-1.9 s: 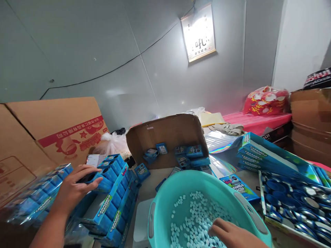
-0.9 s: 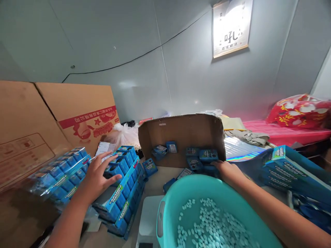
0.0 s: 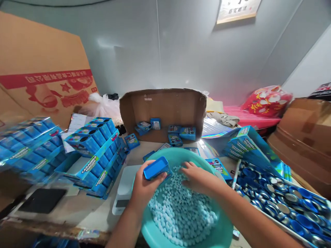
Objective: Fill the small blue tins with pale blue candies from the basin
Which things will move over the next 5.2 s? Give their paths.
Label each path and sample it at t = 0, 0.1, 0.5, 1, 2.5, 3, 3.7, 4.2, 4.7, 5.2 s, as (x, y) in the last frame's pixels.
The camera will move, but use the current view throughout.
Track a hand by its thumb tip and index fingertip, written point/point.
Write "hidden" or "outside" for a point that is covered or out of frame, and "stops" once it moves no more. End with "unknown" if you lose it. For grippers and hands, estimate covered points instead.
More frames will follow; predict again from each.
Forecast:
small blue candy tin: (157, 169) (158, 167) (157, 167) (157, 167) (155, 161) (158, 160) (150, 156) (153, 158) (153, 159) (148, 161)
left hand: (167, 173)/(158, 164) (168, 172)/(159, 164) (162, 168)/(151, 155) (160, 166)/(151, 158) (153, 161)/(145, 155) (152, 162)/(148, 158) (149, 160)/(140, 158) (154, 162)/(146, 157) (155, 163)/(150, 157) (156, 166)/(149, 158)
right hand: (184, 181)/(181, 174) (186, 186)/(182, 178) (189, 194)/(182, 181) (190, 195)/(183, 183) (172, 194)/(169, 177) (175, 204)/(171, 189) (167, 181)/(161, 177) (164, 204)/(164, 202) (168, 220)/(170, 222) (181, 205)/(187, 195)

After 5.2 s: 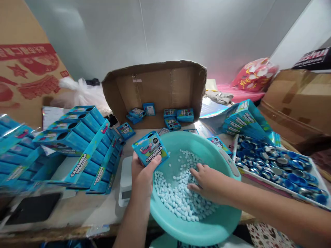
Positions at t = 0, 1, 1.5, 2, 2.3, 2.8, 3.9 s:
small blue candy tin: (151, 150) (147, 144) (160, 148) (168, 155) (176, 166) (180, 170) (181, 168)
handful of pale blue candies: hidden hidden hidden (197, 166) (195, 151) (194, 152) (191, 157)
left hand: (161, 154)/(150, 146) (158, 149)/(143, 147) (164, 154)/(154, 142) (169, 167)/(170, 149) (173, 176)/(184, 159) (175, 180)/(185, 161) (176, 178)/(186, 159)
right hand: (188, 185)/(191, 175) (156, 179)/(150, 173) unknown

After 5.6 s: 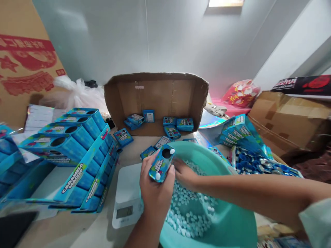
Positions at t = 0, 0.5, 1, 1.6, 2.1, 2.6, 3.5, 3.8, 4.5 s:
small blue candy tin: (162, 163) (168, 158) (173, 162) (184, 174) (187, 177) (193, 178) (183, 168) (185, 172) (175, 163)
handful of pale blue candies: hidden hidden hidden (201, 163) (201, 167) (208, 164) hidden hidden hidden
left hand: (171, 166)/(162, 154) (171, 164)/(169, 149) (170, 170)/(173, 152) (179, 184)/(191, 164) (183, 186)/(194, 165) (199, 186)/(199, 166) (188, 175)/(187, 158) (186, 178)/(189, 160) (180, 168)/(175, 155)

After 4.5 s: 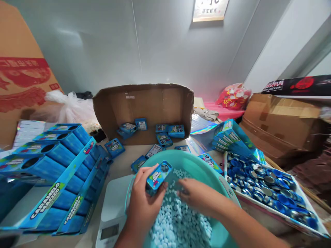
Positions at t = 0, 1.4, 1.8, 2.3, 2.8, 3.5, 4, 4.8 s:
small blue candy tin: (159, 176) (173, 193) (162, 184) (163, 185) (167, 189) (166, 187) (166, 187) (111, 179)
left hand: (164, 182)/(160, 168) (176, 202)/(178, 185) (166, 189)/(166, 173) (168, 191)/(169, 174) (172, 192)/(171, 176) (173, 192)/(171, 178) (174, 193)/(171, 177) (121, 184)/(106, 174)
right hand: (176, 193)/(174, 188) (192, 162)/(187, 173) (177, 179)/(171, 170) (181, 178)/(172, 181) (180, 178)/(175, 175) (180, 177)/(175, 179) (185, 178)/(180, 166) (178, 208)/(171, 196)

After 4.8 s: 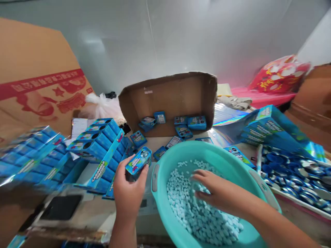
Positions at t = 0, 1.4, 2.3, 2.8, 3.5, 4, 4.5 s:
small blue candy tin: (138, 163) (142, 173) (149, 179) (150, 174) (155, 179) (158, 175) (136, 180)
left hand: (147, 166)/(135, 157) (131, 219)/(131, 219) (141, 188)/(155, 181) (151, 187)/(164, 182) (154, 195)/(167, 189) (158, 189)/(172, 185) (139, 184)/(133, 174)
right hand: (199, 193)/(192, 182) (213, 222)/(213, 221) (192, 190)/(197, 197) (195, 189)/(200, 195) (195, 182)/(199, 190) (197, 179)/(201, 187) (207, 220)/(196, 202)

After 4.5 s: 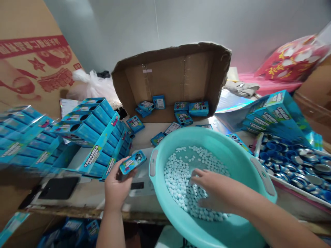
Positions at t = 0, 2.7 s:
small blue candy tin: (132, 164) (43, 145)
left hand: (136, 168)/(129, 158) (56, 139)/(37, 133)

